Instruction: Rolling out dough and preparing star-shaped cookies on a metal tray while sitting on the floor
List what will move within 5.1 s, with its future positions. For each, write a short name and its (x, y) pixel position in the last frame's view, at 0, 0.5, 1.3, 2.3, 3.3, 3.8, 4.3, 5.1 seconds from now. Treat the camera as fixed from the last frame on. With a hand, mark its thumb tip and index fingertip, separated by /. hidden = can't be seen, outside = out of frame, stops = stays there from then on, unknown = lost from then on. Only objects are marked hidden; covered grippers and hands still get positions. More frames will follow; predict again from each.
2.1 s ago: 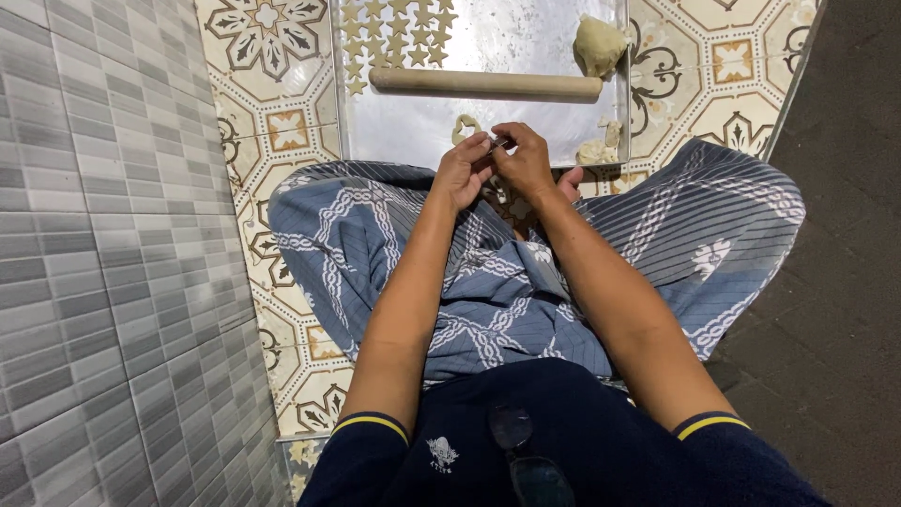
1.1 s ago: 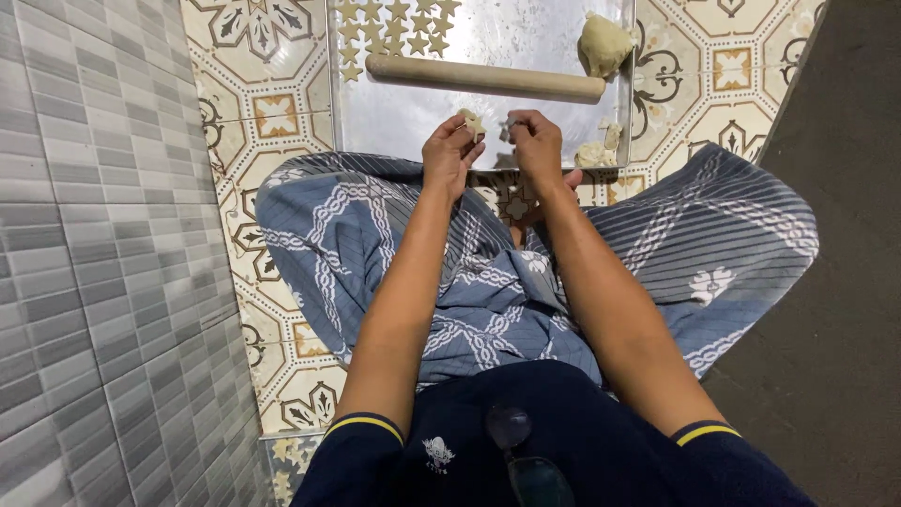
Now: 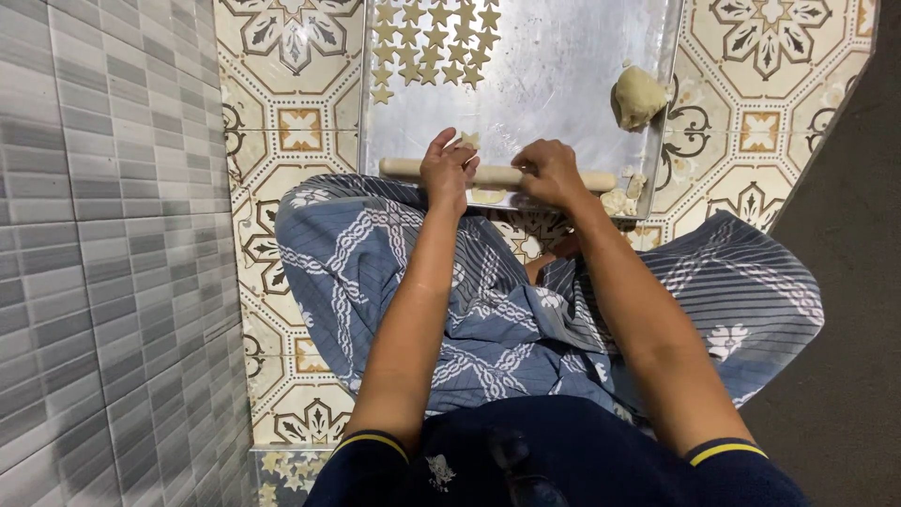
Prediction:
wooden rolling pin: (497, 176) (495, 155) stops
star-shaped dough cookie: (467, 141) (464, 127) (409, 94) (401, 85) stops
small dough scrap: (487, 194) (487, 194) hidden hidden (501, 171) (503, 188) (513, 175) (506, 150)
left hand: (471, 150)/(451, 131) (456, 142)/(430, 129) (426, 137)/(408, 133) (432, 135)/(413, 132) (508, 176)/(488, 166) (501, 185)/(489, 188) (504, 169)/(511, 157) (500, 143)/(496, 135)
right hand: (518, 177)/(518, 164) (468, 129)/(470, 132) (417, 99)/(418, 90) (412, 90)/(411, 83) (608, 122)/(607, 110) (708, 120)/(708, 108) (543, 167)/(540, 161) (640, 95)/(634, 104)

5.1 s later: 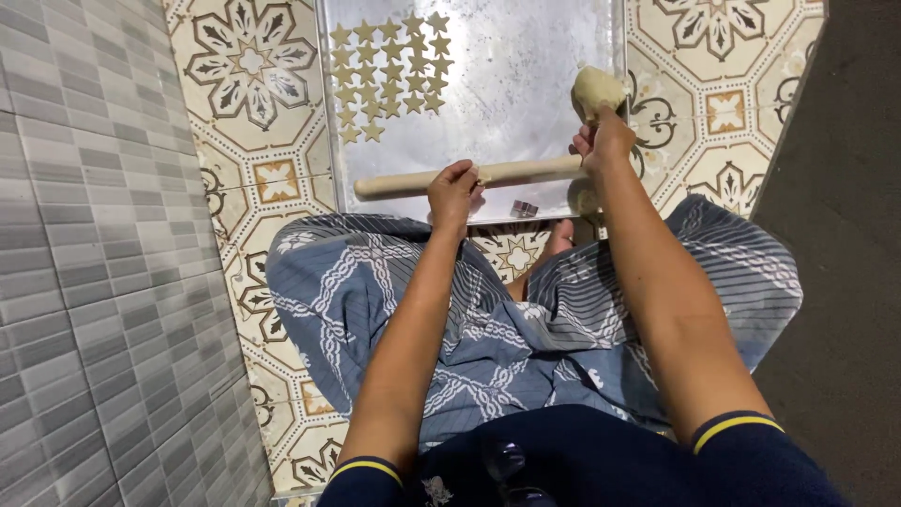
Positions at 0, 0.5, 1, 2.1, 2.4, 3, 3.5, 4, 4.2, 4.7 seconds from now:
large dough lump: (597, 93) (571, 94) (560, 108) (546, 114) (542, 118) (546, 122) (554, 115) (553, 118) (558, 122) (573, 132)
left hand: (472, 172)/(468, 165) (457, 173)/(445, 160) (470, 192)/(464, 170) (474, 196)/(469, 178) (472, 196)/(467, 177) (471, 198)/(467, 179) (474, 194)/(471, 176) (478, 200)/(474, 181) (476, 200)/(472, 180) (472, 194)/(465, 171)
right hand: (600, 106)/(597, 115) (578, 114)/(580, 112) (556, 126)/(573, 120) (551, 143)/(552, 132) (546, 153)/(549, 151) (554, 160)/(545, 139) (558, 146)/(558, 140) (561, 166)/(548, 149) (567, 173)/(556, 147) (581, 191)/(562, 157)

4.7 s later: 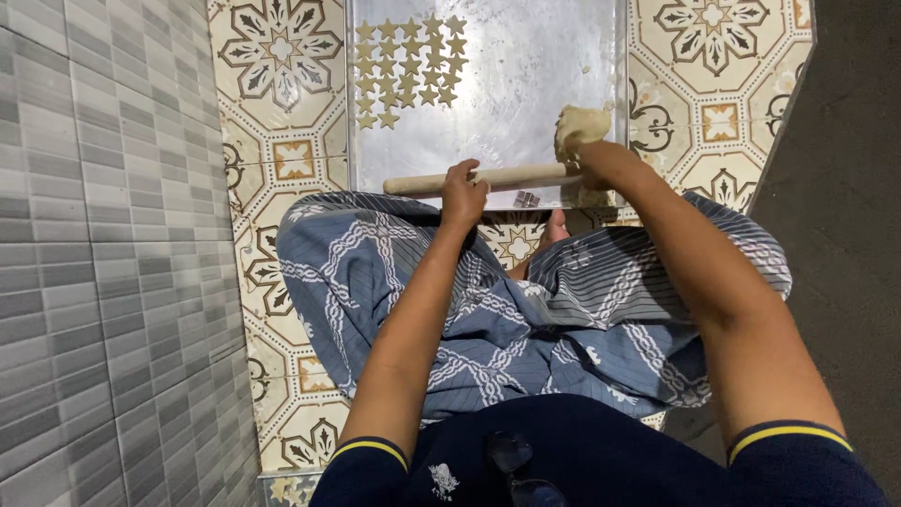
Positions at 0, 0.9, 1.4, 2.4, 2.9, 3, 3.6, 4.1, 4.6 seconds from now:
metal star cookie cutter: (527, 199) (527, 199) (527, 199) hidden hidden hidden (529, 190) (554, 175) (560, 137)
small dough scrap: (474, 176) (490, 188) (489, 194) (493, 188) (504, 181) (502, 181) (486, 179) (487, 183) (494, 189)
large dough lump: (580, 130) (591, 129) (585, 122) (581, 96) stops
left hand: (484, 186)/(478, 165) (487, 184)/(482, 172) (489, 192)/(484, 179) (488, 180)/(480, 172) (505, 185)/(494, 169) (503, 183)/(493, 170) (488, 178)/(481, 162) (485, 173)/(484, 166) (499, 188)/(491, 177)
right hand: (587, 185)/(569, 154) (639, 92)/(628, 88) (571, 122)/(592, 124) (520, 195)/(519, 195) (514, 178)/(516, 175) (506, 189)/(509, 178) (533, 186)/(532, 182) (568, 165)/(564, 160) (559, 150)/(573, 128)

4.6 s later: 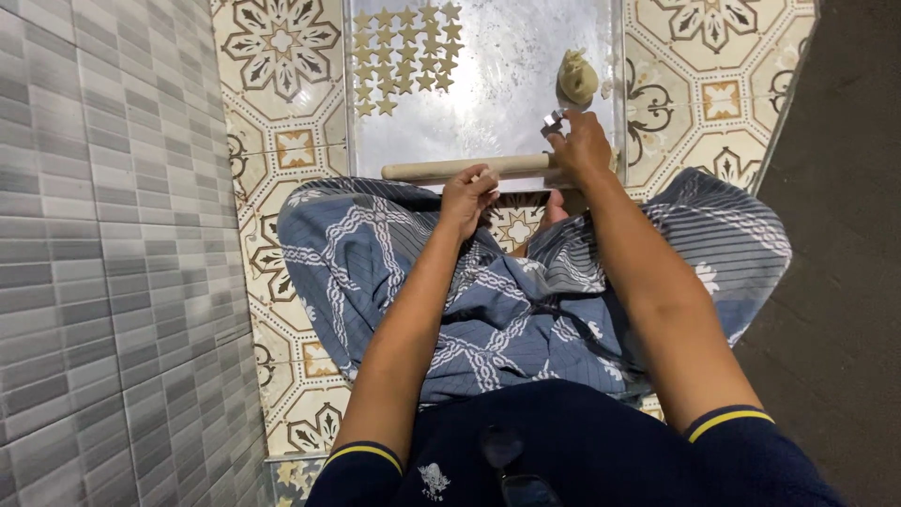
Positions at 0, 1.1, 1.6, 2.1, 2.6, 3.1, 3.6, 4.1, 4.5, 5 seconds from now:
metal star cookie cutter: (552, 124) hidden (609, 174) stops
left hand: (493, 177)/(485, 166) (481, 176)/(478, 168) (483, 169)/(487, 155) (492, 169)/(490, 148) (490, 161)/(492, 162) (490, 166)/(498, 162) (496, 167)/(497, 166) (494, 172)/(491, 155) (484, 165)/(484, 166) (495, 169)/(494, 162)
right hand: (553, 138)/(567, 116) (613, 162)/(621, 157) (492, 185)/(488, 163) (490, 177)/(488, 163) (488, 179)/(488, 162) (493, 172)/(494, 167) (494, 181)/(496, 174) (499, 167)/(496, 168) (488, 180)/(486, 168) (495, 170)/(499, 164)

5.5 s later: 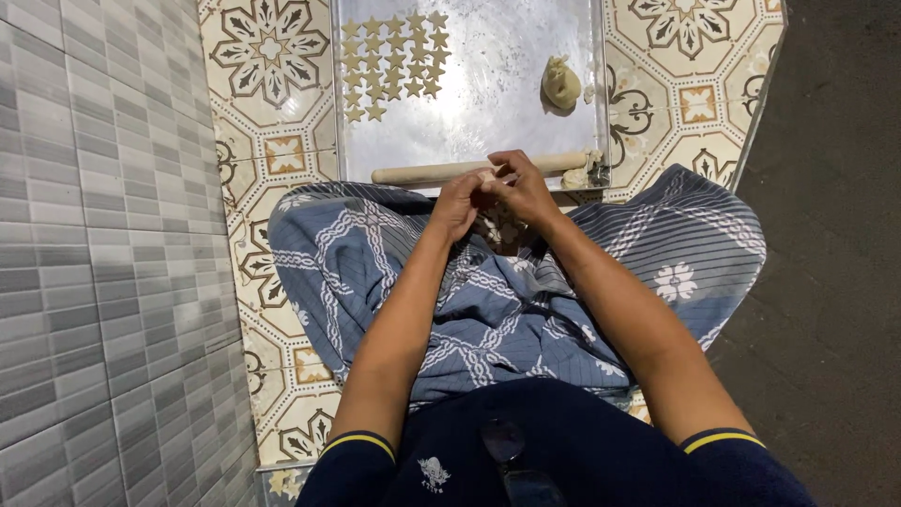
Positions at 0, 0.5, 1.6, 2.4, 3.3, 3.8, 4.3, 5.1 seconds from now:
right hand: (479, 186)/(489, 159) (485, 177)/(481, 165) (484, 177)/(489, 168) (485, 175)/(483, 170) (486, 174)/(484, 166) (491, 170)/(495, 167) (485, 181)/(488, 176) (484, 178)/(485, 171)

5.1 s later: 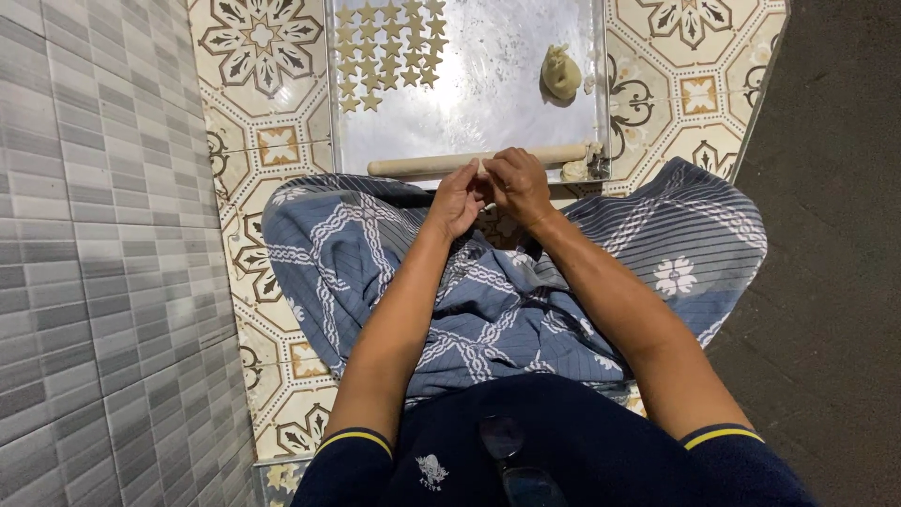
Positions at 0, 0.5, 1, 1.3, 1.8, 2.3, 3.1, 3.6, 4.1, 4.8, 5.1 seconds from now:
small dough scrap: (481, 168) (484, 172) (479, 175) (485, 178) (484, 172) (485, 175) (477, 180) (481, 178) (488, 192) (490, 190) (495, 183)
left hand: (476, 159)/(479, 165) (480, 170)/(491, 154) (479, 168)/(482, 169) (484, 176)/(489, 165) (486, 178)/(486, 174) (484, 173)/(488, 165) (478, 176)/(486, 179) (479, 179)/(493, 174) (491, 187)/(500, 181) (488, 181)/(504, 192) (490, 178)/(501, 190)
right hand: (484, 172)/(485, 165) (475, 180)/(481, 157) (485, 180)/(478, 164) (479, 188)/(483, 176) (487, 170)/(487, 164) (482, 184)/(486, 164) (478, 188)/(479, 183) (481, 186)/(484, 176) (481, 202)/(486, 158) (487, 192)/(488, 182) (491, 181)/(490, 176)

